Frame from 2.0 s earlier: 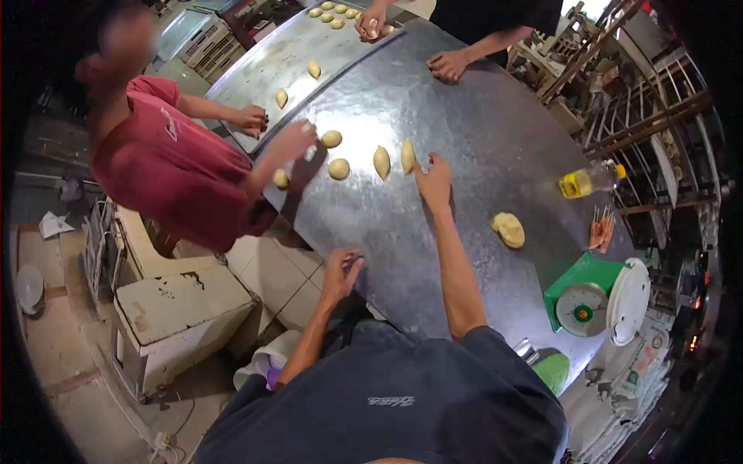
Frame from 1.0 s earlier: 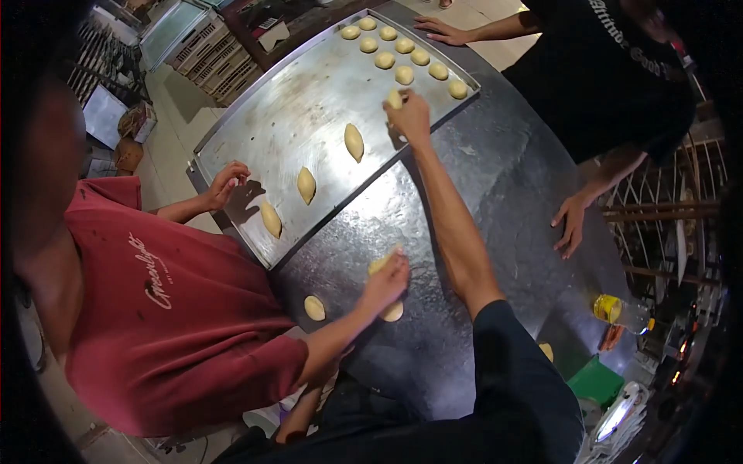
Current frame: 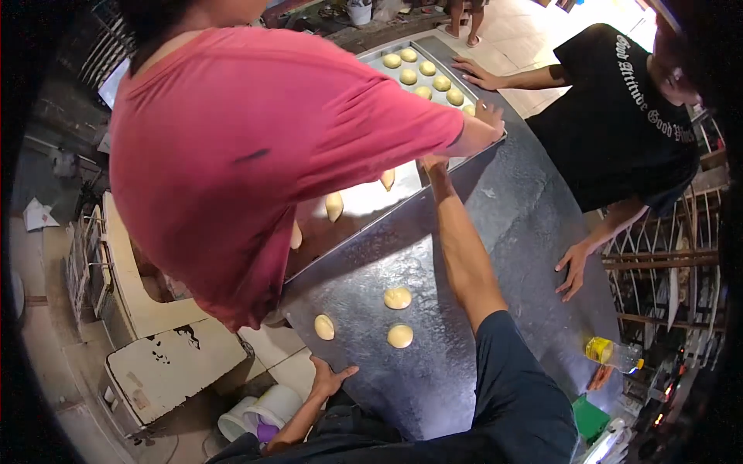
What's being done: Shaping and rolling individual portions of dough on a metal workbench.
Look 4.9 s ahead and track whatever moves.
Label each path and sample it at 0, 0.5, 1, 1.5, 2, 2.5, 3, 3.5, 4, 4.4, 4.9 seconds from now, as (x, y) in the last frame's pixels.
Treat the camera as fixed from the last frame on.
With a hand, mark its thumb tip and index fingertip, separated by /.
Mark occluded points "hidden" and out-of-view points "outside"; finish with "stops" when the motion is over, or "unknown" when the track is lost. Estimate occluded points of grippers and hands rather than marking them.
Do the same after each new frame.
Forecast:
round dough ball: (399, 335) (399, 335) (399, 335) (399, 335) (434, 400) (428, 396) (428, 396) (431, 394) (434, 414) (416, 424) (428, 403)
round dough ball: hidden hidden (457, 261) (457, 261) (457, 261) (467, 294) (476, 327) (492, 430) (483, 428) (491, 449) (508, 432)
left hand: (356, 368)/(317, 349) (357, 368)/(320, 349) (355, 359)/(331, 340) (404, 329)/(375, 305) (440, 401)/(429, 388) (451, 261)/(434, 243) (476, 321)/(468, 306) (448, 409)/(442, 398) (442, 406)/(434, 403) (434, 412)/(429, 409) (431, 409)/(425, 406)
right hand: (424, 128)/(439, 121) (429, 234)/(444, 214) (437, 385)/(447, 383) (478, 400)/(483, 402) (484, 427)/(486, 427) (485, 423)/(487, 427) (492, 414)/(496, 413) (484, 421)/(498, 419) (482, 413)/(486, 414) (496, 421)/(499, 422) (498, 422)/(501, 422)

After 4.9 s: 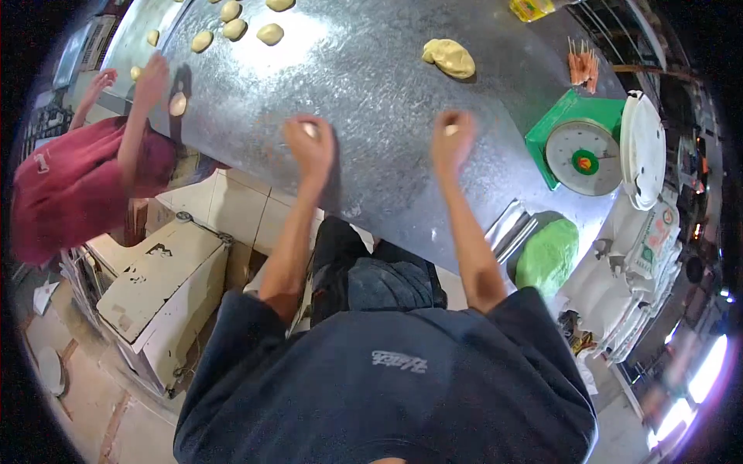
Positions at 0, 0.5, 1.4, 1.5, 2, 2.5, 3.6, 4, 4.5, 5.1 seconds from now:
round dough ball: (309, 130) (335, 180) (353, 121) (353, 121) (353, 121) (355, 122) (316, 131) (330, 155) (300, 165) (351, 191)
round dough ball: (450, 130) (424, 175) (412, 123) (412, 123) (412, 123) (404, 127) (447, 124) (434, 146) (460, 164) (435, 160)
large yellow dough lump: (449, 58) (449, 58) (457, 61) (458, 62) (463, 68) stops
left hand: (322, 140)/(312, 139) (348, 175)/(327, 161) (423, 72)/(417, 42) (436, 74)/(434, 47) (452, 89)/(450, 64) (358, 124)/(345, 111) (327, 140)/(316, 138) (329, 146)/(318, 144) (327, 149)/(316, 145) (336, 176)/(349, 175)
right hand: (444, 137)/(451, 137) (412, 173)/(431, 157) (428, 68)/(423, 58) (439, 66)/(435, 57) (421, 144)/(416, 136) (387, 132)/(407, 131) (441, 127)/(447, 126) (441, 138)/(448, 138) (451, 146)/(459, 146) (395, 174)/(408, 152)

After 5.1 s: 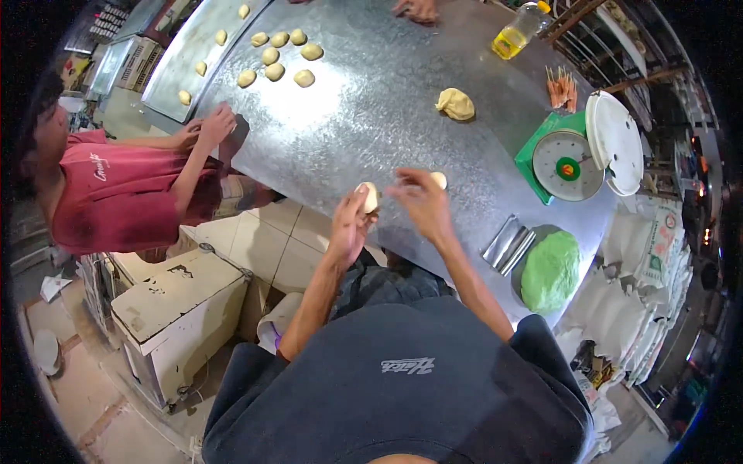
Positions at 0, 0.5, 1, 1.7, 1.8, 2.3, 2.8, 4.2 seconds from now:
round dough ball: (368, 197) (386, 217) (426, 213) (369, 180) (351, 174) (301, 144) (355, 166) (296, 158)
left hand: (356, 191)/(366, 192) (365, 184)/(387, 194) (406, 173)/(420, 191) (379, 165)/(390, 176) (363, 156)/(373, 168) (325, 132)/(338, 147) (371, 153)/(378, 162) (317, 138)/(330, 154)
right hand: (404, 191)/(414, 173) (392, 203)/(391, 193) (422, 205)/(424, 195) (394, 187)/(396, 172) (376, 177)/(378, 163) (333, 155)/(342, 140) (378, 172)/(384, 153) (328, 160)/(332, 149)

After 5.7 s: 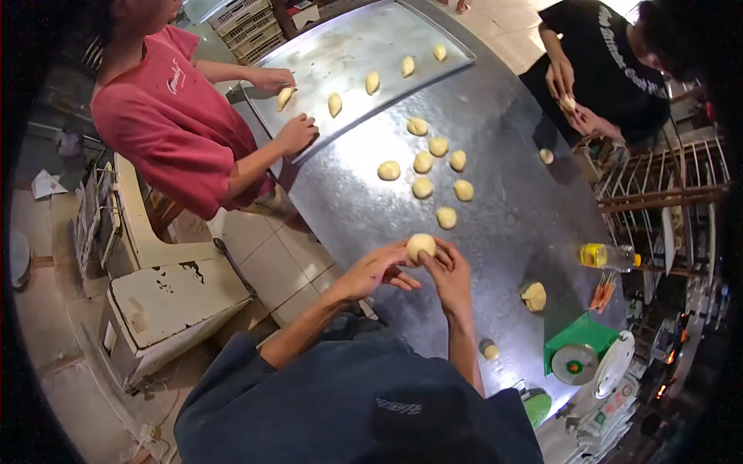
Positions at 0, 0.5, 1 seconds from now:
round dough ball: (420, 247) (320, 56) (317, 76)
left hand: (399, 250)/(413, 243) (338, 231)/(299, 210) (330, 241)/(312, 229)
right hand: (423, 252)/(429, 237) (321, 55)/(331, 55) (311, 81)/(318, 65)

